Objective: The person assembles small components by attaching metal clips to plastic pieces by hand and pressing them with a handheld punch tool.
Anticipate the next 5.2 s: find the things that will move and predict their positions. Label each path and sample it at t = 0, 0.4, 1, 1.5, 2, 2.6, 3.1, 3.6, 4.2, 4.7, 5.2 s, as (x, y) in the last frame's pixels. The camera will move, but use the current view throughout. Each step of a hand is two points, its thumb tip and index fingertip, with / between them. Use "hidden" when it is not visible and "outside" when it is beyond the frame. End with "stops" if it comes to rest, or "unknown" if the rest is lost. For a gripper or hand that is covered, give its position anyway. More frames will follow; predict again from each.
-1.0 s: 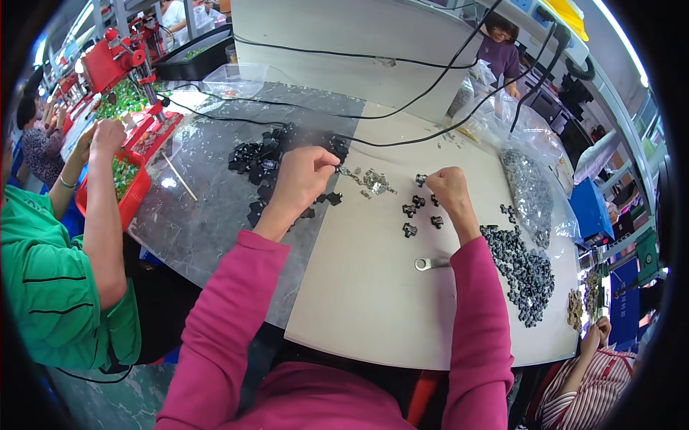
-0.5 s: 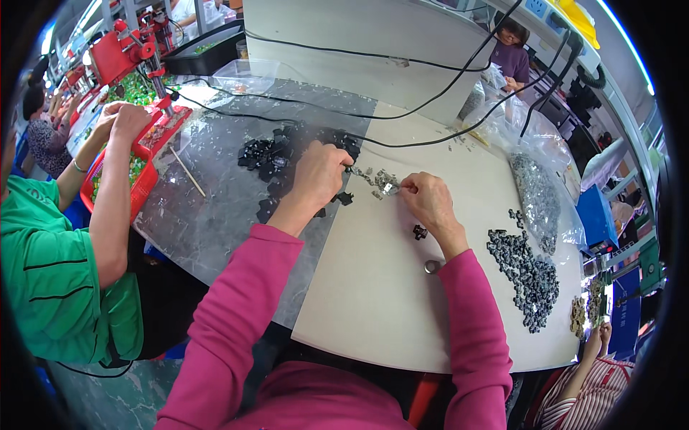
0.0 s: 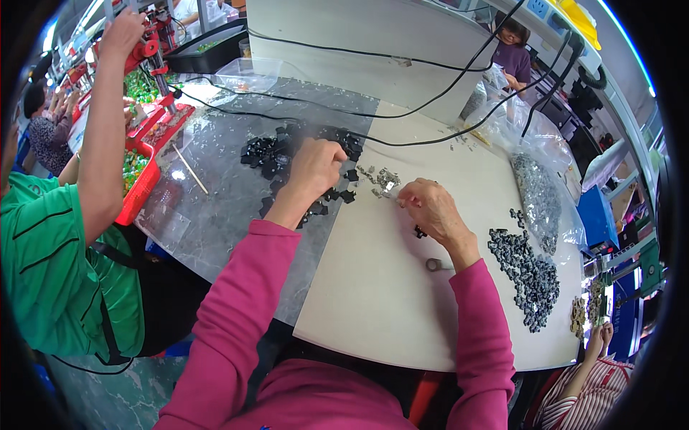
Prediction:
black plastic piece: (351, 175) (351, 174) (372, 178) (393, 183) (394, 188) (393, 186) (392, 189) (399, 192) hidden hidden hidden
small metal clip: hidden (399, 201) (386, 192) hidden hidden (398, 184) (398, 187) (405, 190) hidden hidden hidden
black plastic piece: (348, 197) (348, 197) (348, 197) (348, 197) (348, 197) (348, 197) (348, 197) (348, 197) (348, 197) (349, 198) (360, 186)
left hand: (339, 166)/(342, 162) (342, 175)/(342, 170) (374, 184)/(371, 185) (394, 193)/(393, 180) (396, 199)/(396, 184) (389, 186)/(391, 181) (387, 185)/(389, 180) (392, 188)/(393, 184) (336, 164)/(338, 159) (348, 188)/(351, 183) (363, 179)/(363, 178)
right hand: (410, 202)/(406, 198) (409, 204)/(409, 202) (397, 194)/(399, 198) (400, 194)/(407, 194) (402, 197)/(407, 197) (403, 190)/(403, 191) (402, 192)/(398, 195) (412, 194)/(411, 201) (406, 195)/(404, 194) (397, 196)/(397, 194) (414, 190)/(415, 188)

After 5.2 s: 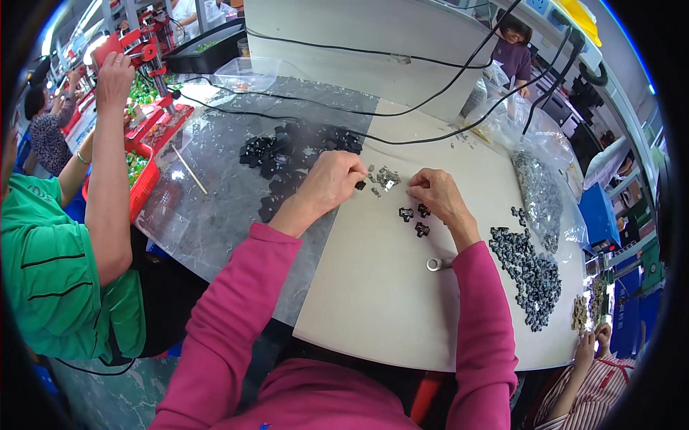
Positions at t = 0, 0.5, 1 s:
black plastic piece: (360, 185) (368, 175) (379, 173)
left hand: (362, 178)/(362, 177) (369, 165)/(371, 167) (373, 170)/(375, 166)

